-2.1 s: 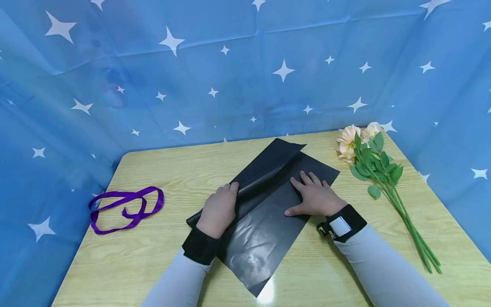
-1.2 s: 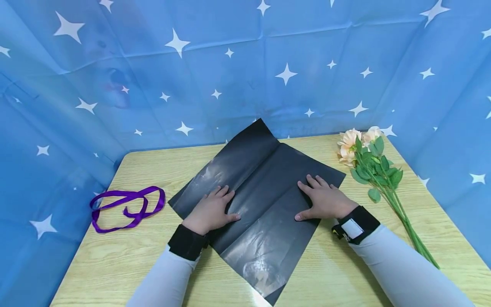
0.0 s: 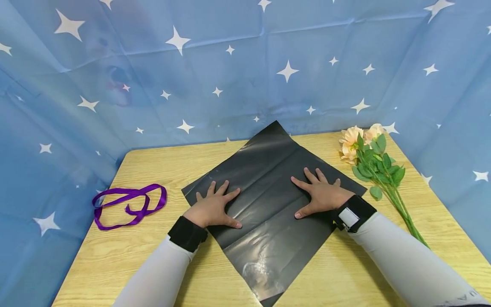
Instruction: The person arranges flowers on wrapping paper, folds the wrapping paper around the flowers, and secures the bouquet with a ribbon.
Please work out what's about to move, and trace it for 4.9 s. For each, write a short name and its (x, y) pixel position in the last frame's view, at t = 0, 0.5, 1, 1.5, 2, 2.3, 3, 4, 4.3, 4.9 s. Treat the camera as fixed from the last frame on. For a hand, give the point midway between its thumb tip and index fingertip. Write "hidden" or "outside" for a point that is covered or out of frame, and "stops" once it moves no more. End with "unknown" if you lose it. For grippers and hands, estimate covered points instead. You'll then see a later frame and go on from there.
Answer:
peach rose with stem: (377, 177) (377, 177) (375, 173) (372, 169) (374, 152) (357, 148) (287, 156) (267, 165) (266, 163) (266, 168)
right hand: (292, 195) (292, 193) (353, 165) (370, 175) (370, 152) (350, 141) (280, 148) (262, 160) stops

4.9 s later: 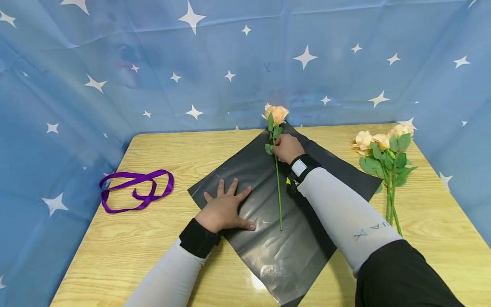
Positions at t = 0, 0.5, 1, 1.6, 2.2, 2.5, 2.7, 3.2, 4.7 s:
peach rose with stem: (276, 160) (276, 167) stops
pale peach rose with stem: (395, 172) (395, 172) (395, 172) (398, 177) (404, 179) (416, 178) (417, 169) (344, 151) (290, 172)
right hand: (271, 151) (273, 150) (354, 138) (396, 164) (398, 168) (410, 160) (409, 152) (337, 129) (284, 151)

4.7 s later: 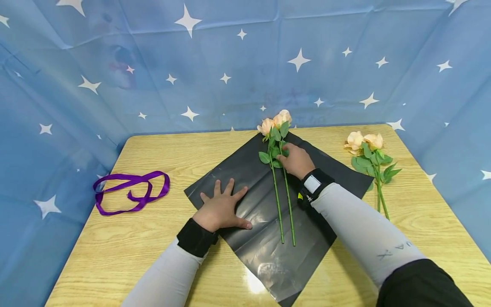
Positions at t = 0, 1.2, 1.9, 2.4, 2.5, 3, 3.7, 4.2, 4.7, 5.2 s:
peach rose with stem: (378, 177) (380, 181) (385, 184) (396, 181) (395, 179) (363, 155) (278, 164) (273, 172) (270, 172) (269, 175)
right hand: (279, 152) (377, 178) (382, 177) (387, 170) (388, 168) (351, 138) (268, 145) (265, 158) (264, 160) (319, 138)

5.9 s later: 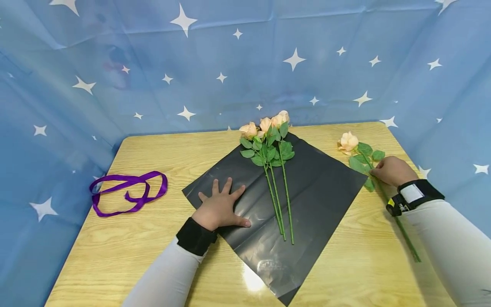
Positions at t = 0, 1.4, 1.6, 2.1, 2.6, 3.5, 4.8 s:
peach rose with stem: (379, 183) (314, 140) (289, 148) (273, 160) (274, 161) (290, 165) (290, 165)
right hand: (373, 173) (307, 127) (283, 133) (270, 150) (272, 153) (306, 229) (307, 240)

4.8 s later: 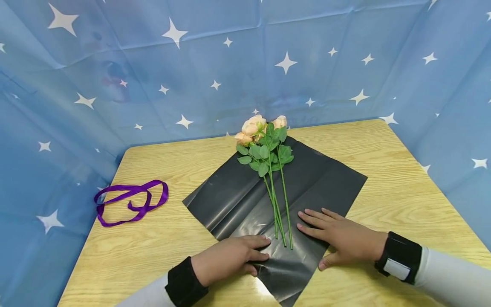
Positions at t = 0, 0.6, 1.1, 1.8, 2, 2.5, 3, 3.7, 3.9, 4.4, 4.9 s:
left hand: (261, 264) (265, 258) (258, 256) (248, 232) (247, 224) (249, 215) (249, 211) (251, 205) (250, 204) (271, 239) (262, 258)
right hand: (304, 242) (310, 230) (318, 241) (314, 223) (311, 215) (316, 214) (313, 210) (267, 210) (264, 211) unknown

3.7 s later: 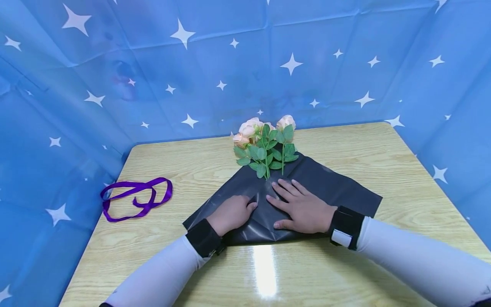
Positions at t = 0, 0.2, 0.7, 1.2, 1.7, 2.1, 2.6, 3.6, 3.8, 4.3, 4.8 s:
left hand: (253, 205) (253, 204) (273, 239) (264, 258) (229, 270) (215, 269) (260, 222) (280, 223) stops

